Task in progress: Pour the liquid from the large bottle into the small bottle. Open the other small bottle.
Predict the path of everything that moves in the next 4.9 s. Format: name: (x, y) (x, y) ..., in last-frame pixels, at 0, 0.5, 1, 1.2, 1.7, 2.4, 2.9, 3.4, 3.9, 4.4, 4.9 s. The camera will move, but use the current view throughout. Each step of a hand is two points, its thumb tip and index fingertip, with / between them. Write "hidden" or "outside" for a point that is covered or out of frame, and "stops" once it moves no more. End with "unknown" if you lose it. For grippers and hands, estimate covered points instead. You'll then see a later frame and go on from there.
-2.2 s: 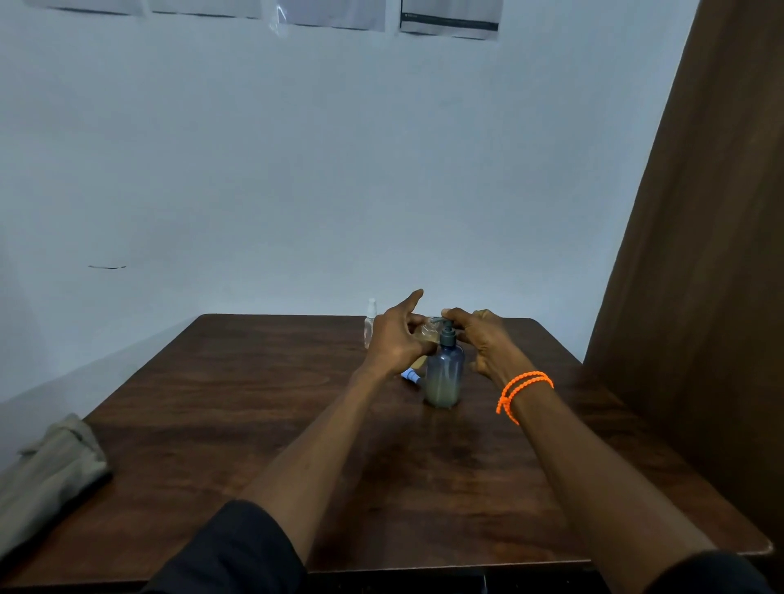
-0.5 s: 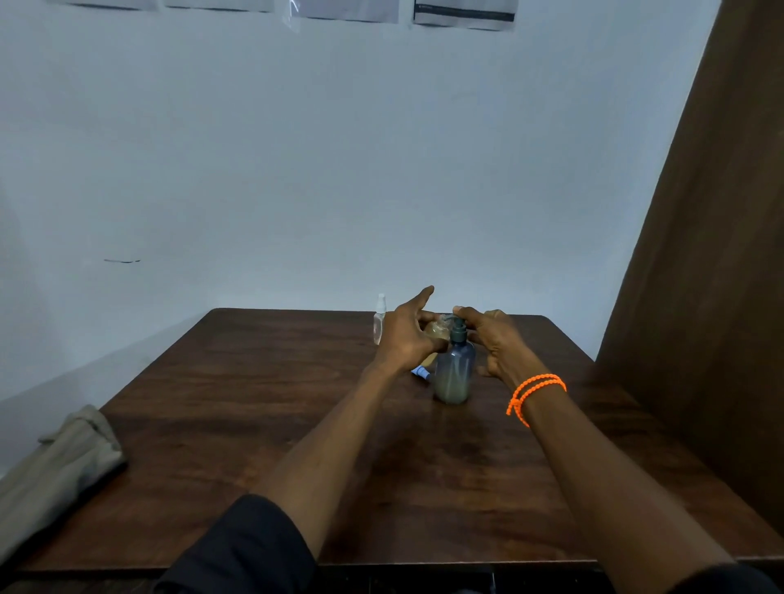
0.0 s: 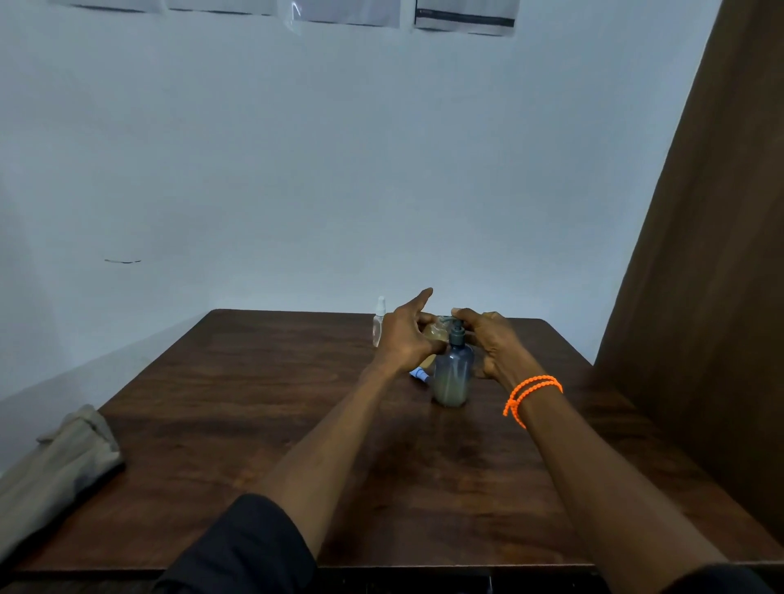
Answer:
small clear round bottle: (435, 332) (436, 331) (436, 333) (435, 332) (437, 332) (403, 364) (403, 380) stops
small clear spray bottle: (377, 328) (377, 328) (377, 328) (377, 328) (377, 328) (377, 328) (377, 328) (379, 325) (370, 353) (403, 348) (435, 341)
white spray cap with tube: (380, 305) (380, 305) (380, 305) (380, 305) (380, 305) (380, 305) (380, 305) (380, 291) (394, 291) (450, 410) (456, 410)
left hand: (447, 350)/(428, 291) (448, 349)/(429, 290) (448, 350)/(429, 291) (447, 349)/(429, 291) (447, 349)/(430, 290) (412, 366)/(401, 324) (387, 334)/(358, 316) (391, 328)/(376, 334) (378, 364)/(375, 356) (409, 361)/(406, 348) (445, 358)/(447, 322)
right hand: (448, 316)/(462, 322) (448, 312)/(465, 319) (448, 312)/(466, 315) (447, 315)/(457, 323) (447, 314)/(460, 323) (468, 293)/(450, 326) (557, 284)/(537, 320) (371, 290)/(396, 284) (386, 315)/(388, 301) (437, 430)/(453, 417) (467, 267)/(463, 293)

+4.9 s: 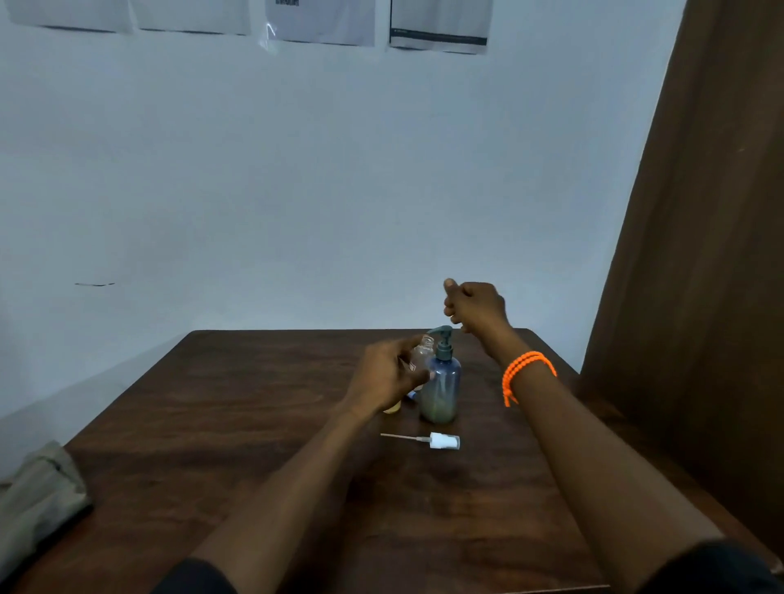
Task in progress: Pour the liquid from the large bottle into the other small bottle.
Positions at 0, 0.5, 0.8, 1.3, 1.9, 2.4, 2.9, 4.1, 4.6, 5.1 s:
left hand: (430, 375)/(431, 338) (431, 365)/(429, 340) (431, 367)/(428, 334) (428, 363)/(425, 335) (427, 357)/(422, 331) (424, 357)/(418, 330) (438, 359)/(429, 336) (432, 363)/(419, 340) stops
right hand: (450, 281)/(447, 307) (422, 304)/(425, 329) (435, 320)/(420, 346) (437, 318)/(425, 343) (435, 322)/(429, 345) (431, 318)/(425, 346) (449, 330)/(431, 351) (448, 331)/(440, 353) (444, 335)/(438, 360) (441, 336)/(436, 359)

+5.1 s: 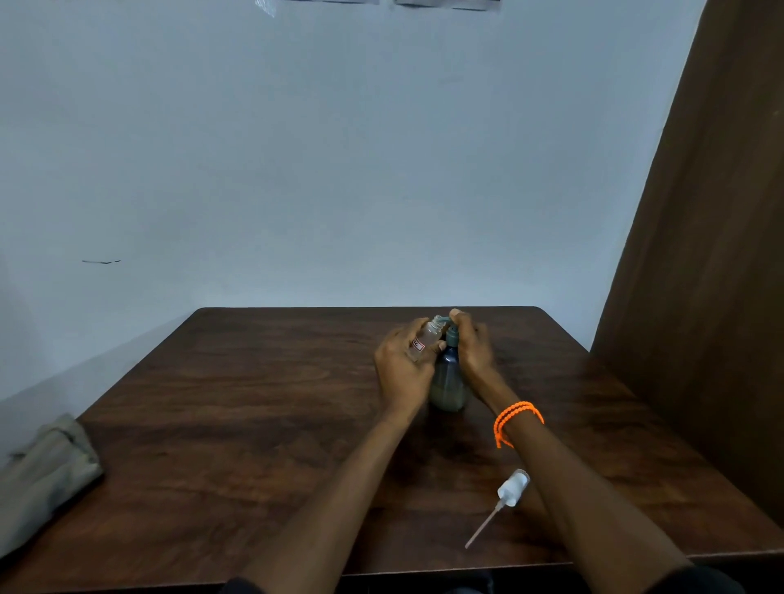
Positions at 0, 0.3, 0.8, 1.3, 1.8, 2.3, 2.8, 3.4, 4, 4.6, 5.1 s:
right hand: (448, 313)/(443, 335) (447, 311)/(439, 323) (442, 314)/(460, 318) (444, 312)/(466, 310) (443, 313)/(463, 317) (439, 306)/(467, 311) (439, 314)/(463, 320) (441, 311)/(461, 318) (443, 313)/(465, 318) stops

